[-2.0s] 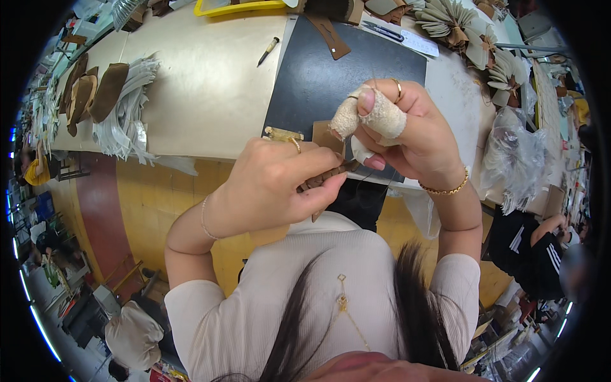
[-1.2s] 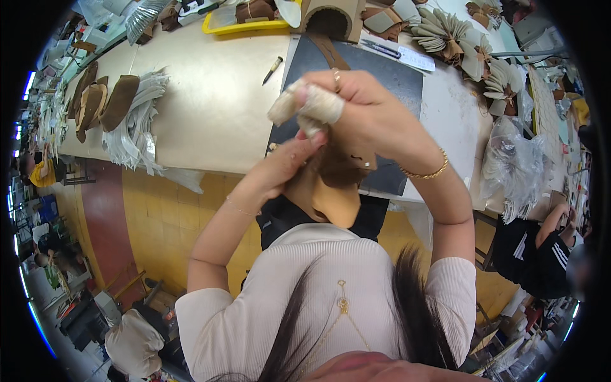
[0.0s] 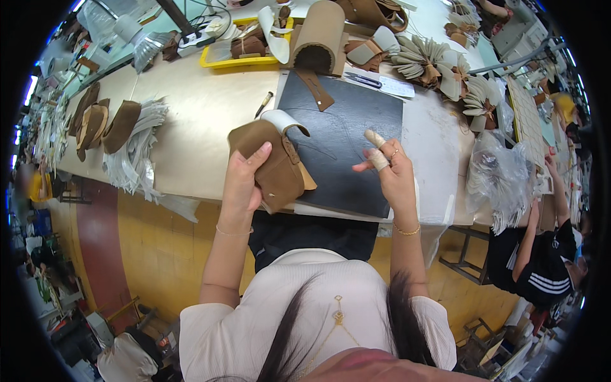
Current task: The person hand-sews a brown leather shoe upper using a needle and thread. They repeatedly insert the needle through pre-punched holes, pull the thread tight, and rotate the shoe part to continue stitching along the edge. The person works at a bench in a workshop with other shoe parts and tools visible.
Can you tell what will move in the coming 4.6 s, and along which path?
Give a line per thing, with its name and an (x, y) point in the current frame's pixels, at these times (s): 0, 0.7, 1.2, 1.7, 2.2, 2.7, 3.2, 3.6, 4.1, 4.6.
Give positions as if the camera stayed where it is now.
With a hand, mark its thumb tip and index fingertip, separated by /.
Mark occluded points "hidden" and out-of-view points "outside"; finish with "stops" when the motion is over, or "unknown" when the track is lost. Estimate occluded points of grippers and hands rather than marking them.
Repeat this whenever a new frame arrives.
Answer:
brown leather shoe upper: (272, 162) (290, 155) (298, 158) (308, 161) (308, 160) (310, 161) (323, 158) (319, 159) (322, 158) (330, 159)
sewing needle with brown thread: (368, 153) (306, 163) (320, 173) (338, 191) (333, 183) (322, 177) (338, 186) (340, 185) (348, 186) (348, 183)
left hand: (267, 143)/(269, 132) (289, 152)/(286, 135) (301, 159)/(295, 141) (319, 173)/(311, 156) (319, 165)/(310, 149) (315, 161)/(314, 149) (332, 168)/(330, 165) (323, 151)/(329, 152) (332, 159)/(335, 165) (340, 174)/(340, 174)
right hand: (372, 151)/(368, 136) (323, 185)/(313, 169) (335, 194)/(323, 176) (351, 205)/(337, 187) (340, 193)/(336, 181) (338, 195)/(331, 181) (359, 202)/(345, 187) (348, 197)/(344, 185) (353, 199)/(354, 188) (348, 188)/(355, 186)

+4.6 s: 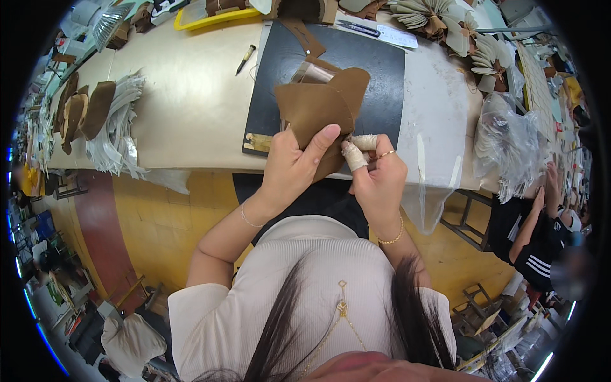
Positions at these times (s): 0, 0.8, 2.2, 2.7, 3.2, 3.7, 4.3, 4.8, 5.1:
brown leather shoe upper: (322, 113) (331, 125) (319, 142) (304, 143) (271, 174) (163, 171) (152, 185) (218, 183) (255, 181)
sewing needle with brown thread: (345, 140) hidden (342, 128) (331, 117) (475, 65) (573, 138) (566, 126) (306, 52) (268, 154)
left hand: (334, 130)/(334, 130) (328, 156)/(326, 142) (315, 167)/(312, 153) (317, 161)/(313, 147) (267, 164)/(274, 145) (144, 166)/(149, 148) (129, 166)/(133, 156) (212, 198)/(215, 163) (252, 201)/(266, 161)
right hand: (345, 147)/(352, 144) (373, 111)/(379, 92) (324, 151)/(319, 141) (324, 132)/(326, 130) (485, 69)/(484, 61) (577, 143)/(577, 142) (573, 124)/(573, 121) (326, 65)/(309, 46) (296, 167)/(277, 158)

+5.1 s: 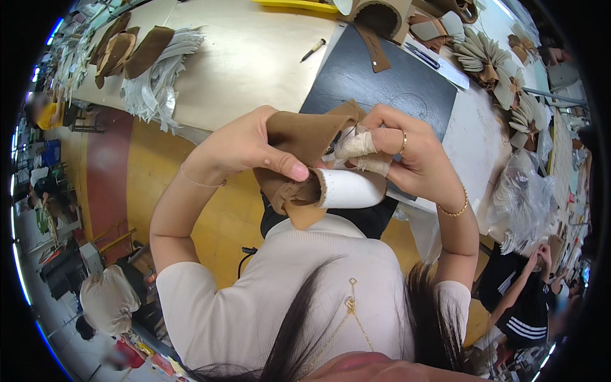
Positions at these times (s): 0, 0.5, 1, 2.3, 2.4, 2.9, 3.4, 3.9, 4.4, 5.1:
brown leather shoe upper: (315, 164) (321, 173) (329, 179) (357, 184) (360, 183) (357, 178) (357, 178) (344, 152) (352, 149) (364, 159)
sewing needle with brown thread: (336, 143) (348, 152) (355, 161) hidden hidden hidden hidden hidden (384, 129) (544, 155)
left hand: (309, 182)/(326, 149) (335, 159)/(350, 138) (339, 169)/(356, 149) (348, 172)/(366, 158) (351, 171)/(367, 155) (365, 159)/(377, 139) (363, 155)/(370, 143) (354, 122)/(360, 114) (357, 127)/(358, 99) (363, 160)/(365, 127)
right hand: (356, 163)/(345, 149) (371, 161)/(358, 148) (373, 164)/(364, 157) (377, 168)/(366, 160) (383, 165)/(374, 160) (372, 163)/(359, 125) (372, 156)/(367, 140) (421, 109)/(428, 94) (398, 122)/(400, 121) (546, 151)/(541, 144)

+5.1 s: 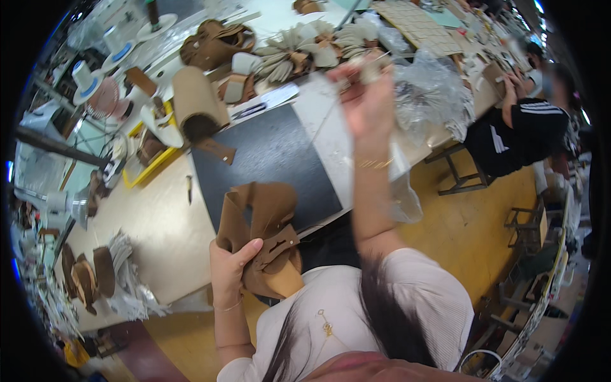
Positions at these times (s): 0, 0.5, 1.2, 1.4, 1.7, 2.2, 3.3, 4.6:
brown leather shoe upper: (262, 237) (184, 266) (167, 284) (207, 268) (217, 246) (220, 245) (229, 244) (247, 254)
sewing needle with brown thread: (368, 65) (499, 44) (475, 38) (335, 84) (215, 228) (225, 233) (255, 220) (249, 232)
left hand: (259, 240)/(245, 216) (187, 295)/(174, 293) (162, 278)/(157, 271) (163, 258)/(165, 249) (198, 238)/(196, 223) (209, 237)/(207, 226) (218, 230)/(227, 221) (268, 242)/(260, 228)
right hand: (365, 61)/(354, 64) (507, 36)/(504, 34) (469, 29)/(465, 26) (341, 80)/(336, 74) (245, 227)/(224, 221) (255, 234)/(231, 226) (265, 227)/(250, 219) (252, 229)/(252, 224)

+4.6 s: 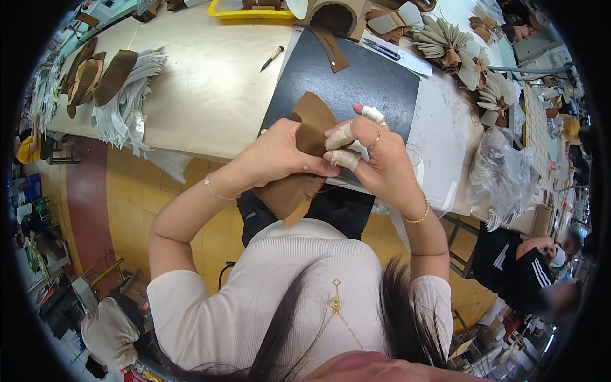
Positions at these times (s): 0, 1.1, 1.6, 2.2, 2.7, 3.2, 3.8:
brown leather shoe upper: (301, 162) (232, 160) (176, 160) (230, 172) (267, 178) (266, 177) (271, 168)
sewing needle with brown thread: (329, 145) (571, 160) (576, 226) (389, 40) (299, 157) (301, 166) (289, 174)
left hand: (337, 170)/(333, 149) (218, 162)/(231, 142) (152, 158)/(162, 140) (239, 161)/(247, 133) (289, 184)/(302, 150) (285, 186)/(304, 148) (292, 162)/(306, 132)
right hand: (336, 145)/(339, 140) (573, 156)/(575, 151) (570, 219)/(571, 221) (424, 60)/(410, 42) (319, 147)/(295, 141) (318, 156)/(298, 149) (314, 145)/(294, 108)

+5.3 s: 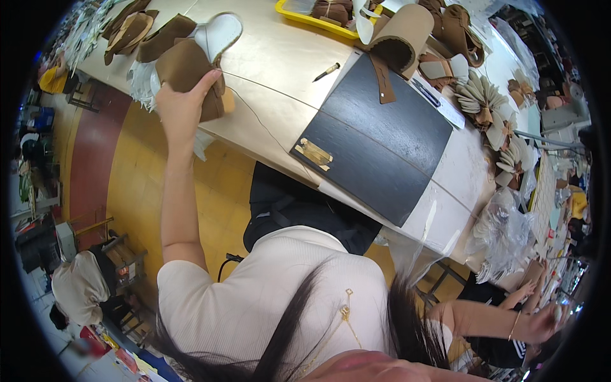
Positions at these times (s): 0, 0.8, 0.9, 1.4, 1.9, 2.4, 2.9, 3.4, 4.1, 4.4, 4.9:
brown leather shoe upper: (196, 74) (279, 125) (301, 137) (339, 169) (339, 134) (343, 136) (353, 139) (358, 168) (354, 195) (332, 198) (340, 151)
sewing needle with brown thread: (561, 310) (503, 185) (415, 135) (350, 147) (343, 141) (357, 138) (363, 149) (474, 164) (469, 149) (446, 192) (469, 179)
left hand: (216, 74)/(203, 66) (267, 103)/(271, 79) (282, 119)/(294, 87) (318, 143)/(341, 98) (338, 129)/(339, 108) (345, 136)/(348, 115) (358, 145)/(357, 127) (359, 175)/(358, 157) (344, 215)/(347, 192) (322, 218)/(322, 200) (329, 146)/(334, 113)
right hand: (562, 322)/(559, 327) (505, 209)/(506, 197) (424, 156)/(420, 138) (352, 149)/(365, 167) (334, 155)/(354, 146) (355, 154)/(364, 137) (363, 161)/(362, 154) (492, 167)/(474, 159) (479, 137)/(457, 166) (453, 186)/(438, 213) (489, 166)/(465, 170)

